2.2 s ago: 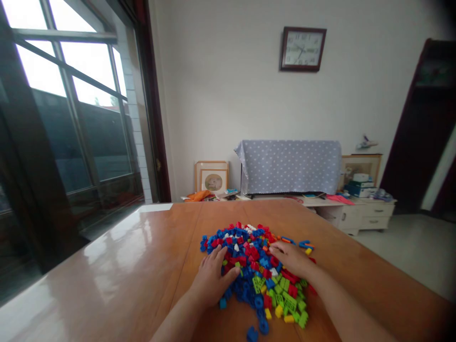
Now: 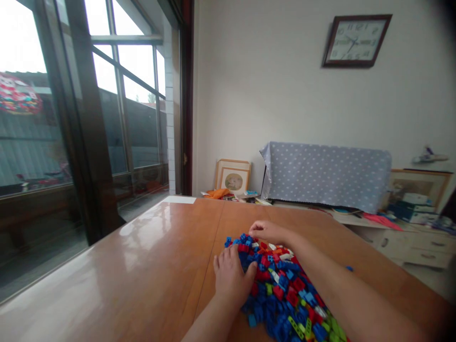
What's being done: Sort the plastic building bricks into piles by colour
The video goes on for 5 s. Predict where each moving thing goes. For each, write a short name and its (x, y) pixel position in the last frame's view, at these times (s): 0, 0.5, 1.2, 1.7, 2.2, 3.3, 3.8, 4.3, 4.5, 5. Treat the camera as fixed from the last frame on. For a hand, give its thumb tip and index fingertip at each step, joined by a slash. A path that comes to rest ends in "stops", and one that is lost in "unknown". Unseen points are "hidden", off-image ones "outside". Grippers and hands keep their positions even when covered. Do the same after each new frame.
pile of multicoloured plastic bricks: (281, 287) (272, 287) (270, 288) (270, 292) (297, 299) (300, 301) (303, 304) (297, 298) (298, 300) (302, 300)
left hand: (252, 264)/(239, 247) (251, 264)/(232, 248) (224, 249)/(224, 240) (219, 244)/(224, 243) (269, 274)/(257, 251) (282, 301)/(275, 263) (282, 300)/(273, 259) (283, 299)/(277, 259) (283, 298)/(279, 261) (280, 295)/(274, 261)
right hand: (250, 234)/(250, 235) (241, 250)/(240, 249) (236, 239)/(238, 239) (237, 257)/(235, 255) (271, 250)/(266, 250) (287, 250)/(288, 251) (301, 240)/(297, 240) (300, 256)/(304, 258) (300, 261)/(303, 259) (299, 253)/(293, 248)

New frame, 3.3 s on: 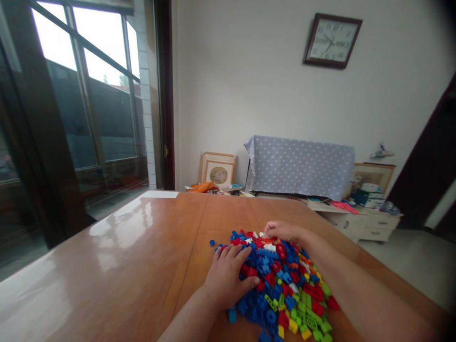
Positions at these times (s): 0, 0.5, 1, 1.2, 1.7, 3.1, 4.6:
left hand: (258, 282)/(254, 249) (259, 281)/(252, 246) (260, 280)/(255, 246) (260, 279)/(257, 247) (258, 277)/(253, 248) (269, 285)/(261, 250) (269, 284)/(270, 259)
right hand: (265, 237)/(266, 237) (278, 227)/(274, 227) (277, 242)/(280, 243) (277, 246)/(279, 243) (275, 239)/(271, 235) (269, 260)/(268, 241) (276, 304)/(271, 268)

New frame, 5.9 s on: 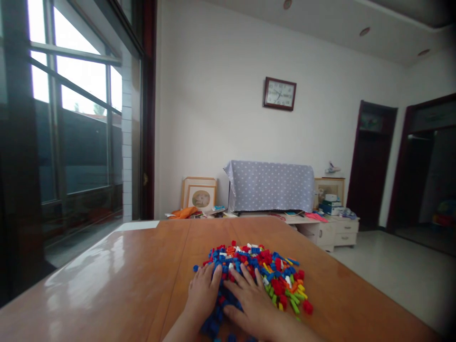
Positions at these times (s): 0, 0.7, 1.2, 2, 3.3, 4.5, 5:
pile of multicoloured plastic bricks: (253, 282) (253, 287) (254, 286) (253, 284) (253, 282) (263, 285) (258, 286)
left hand: (221, 274)/(221, 269) (236, 299)/(228, 275) (245, 305)/(239, 279) (237, 280)/(239, 274) (189, 256)/(194, 255) (228, 286)/(227, 272) (229, 258)/(222, 255)
right hand: (226, 310)/(223, 282) (256, 273)/(256, 252) (270, 315)/(268, 282) (266, 324)/(260, 289) (248, 269)/(248, 260) (275, 260)/(269, 257) (277, 261)/(274, 257)

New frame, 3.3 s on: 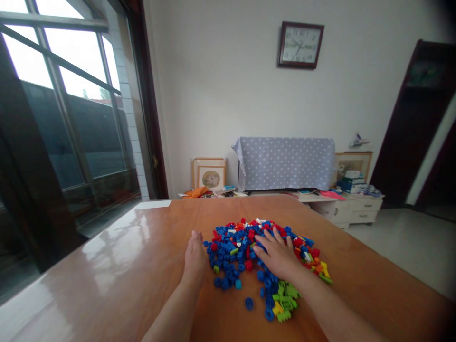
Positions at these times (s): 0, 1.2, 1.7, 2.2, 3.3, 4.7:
pile of multicoloured plastic bricks: (261, 258) (270, 261) (265, 261) (267, 259) (274, 264) (275, 261)
left hand: (195, 233)/(202, 232) (236, 261)/(235, 248) (237, 235)/(230, 231) (247, 218)/(242, 225) (251, 246)/(256, 243) (262, 269)/(256, 247)
right hand: (256, 247)/(256, 237) (285, 238)/(278, 235) (287, 239)/(284, 234) (281, 239)/(277, 237) (287, 238)/(281, 236) (268, 247)/(261, 249)

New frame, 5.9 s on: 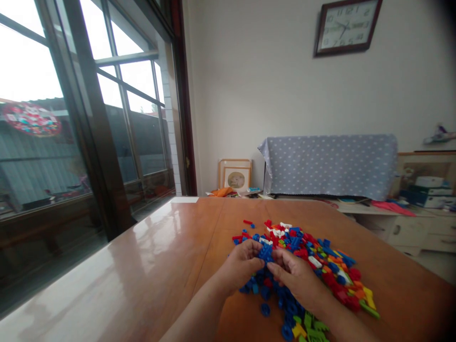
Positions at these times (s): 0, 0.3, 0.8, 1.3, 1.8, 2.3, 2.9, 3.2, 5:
long blue brick: (264, 252) (249, 243) (224, 241) (203, 239) (203, 239) (204, 238) stops
small blue brick: hidden (272, 260) (271, 260) (264, 261) (217, 244) (215, 245) (211, 243) stops
left hand: (264, 265)/(265, 253) (247, 252)/(249, 244) (216, 240)/(213, 233) (273, 269)/(269, 261) (224, 246)/(222, 243) (211, 244)/(215, 244) (212, 244)/(213, 240) (208, 239)/(205, 235) (250, 267)/(258, 257)
right hand: (270, 264)/(266, 257) (273, 265)/(272, 263) (273, 266)/(272, 260) (269, 269)/(267, 266) (272, 267)/(268, 261) (280, 258)/(275, 257) (282, 256)/(277, 257) (282, 256)/(277, 258) (272, 276)/(262, 262)

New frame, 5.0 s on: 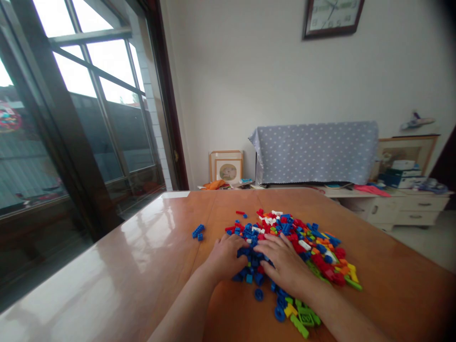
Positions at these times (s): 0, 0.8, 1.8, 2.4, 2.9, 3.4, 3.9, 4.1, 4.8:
left hand: (243, 257)/(250, 247) (238, 255)/(247, 244) (228, 241)/(227, 237) (206, 234)/(211, 236) (245, 235)/(244, 237) (256, 250)/(252, 246) (215, 239)/(216, 240) (199, 233)/(202, 231) (200, 232)/(202, 232)
right hand: (264, 263)/(254, 251) (271, 244)/(263, 236) (272, 243)/(266, 234) (272, 244)/(266, 236) (268, 249)/(261, 234) (263, 257)/(255, 238) (270, 248)/(262, 237) (272, 246)/(265, 236) (272, 245)/(265, 240)

